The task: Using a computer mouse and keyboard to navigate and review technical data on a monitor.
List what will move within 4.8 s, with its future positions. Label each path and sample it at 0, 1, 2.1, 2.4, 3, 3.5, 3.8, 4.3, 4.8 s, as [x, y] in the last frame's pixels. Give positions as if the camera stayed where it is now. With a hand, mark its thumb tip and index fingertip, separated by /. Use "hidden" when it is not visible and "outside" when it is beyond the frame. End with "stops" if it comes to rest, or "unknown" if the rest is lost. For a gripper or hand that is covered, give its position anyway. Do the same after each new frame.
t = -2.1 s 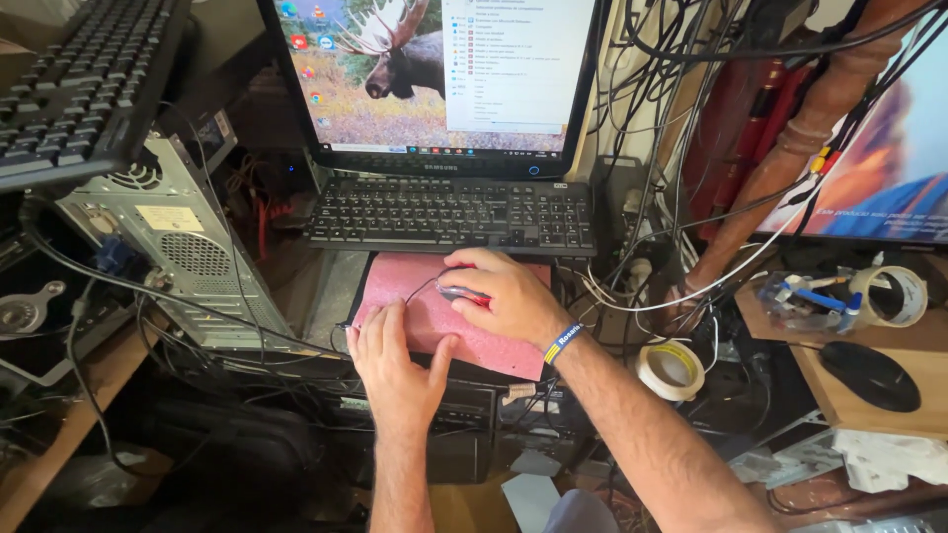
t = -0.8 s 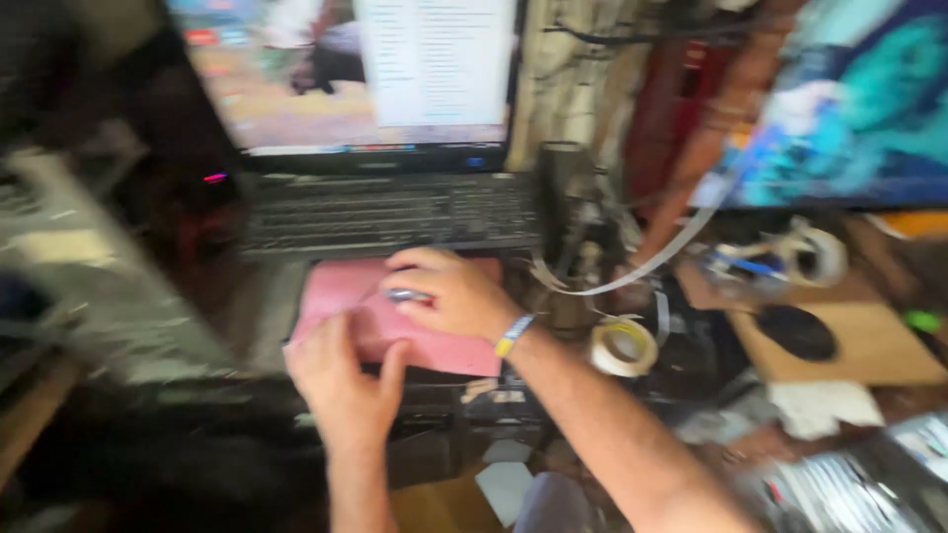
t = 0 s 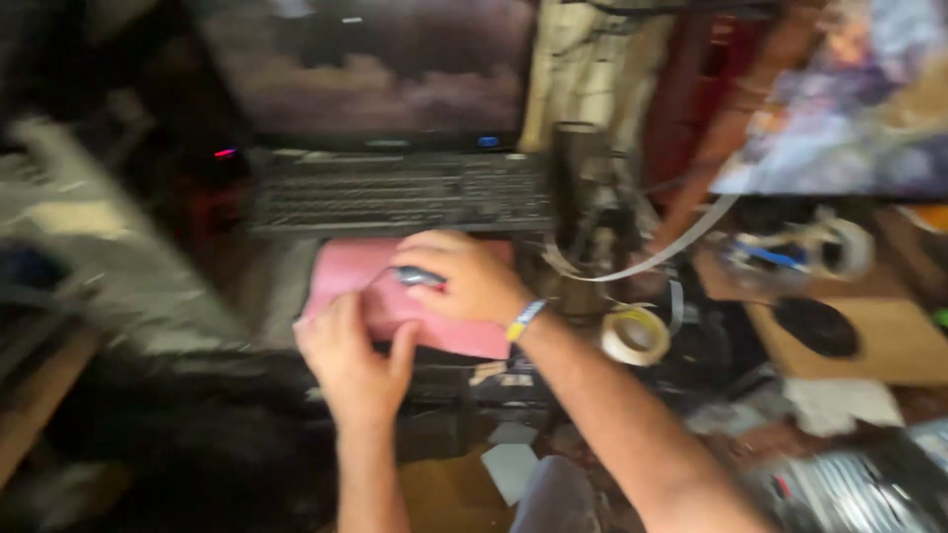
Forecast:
left hand: [418, 326]/[359, 294] [349, 268]/[330, 252] [303, 193]/[235, 201] [299, 192]/[237, 200] [298, 192]/[241, 199] [288, 198]/[235, 208] [291, 200]/[236, 204] [307, 200]/[241, 203] [304, 202]/[238, 205]

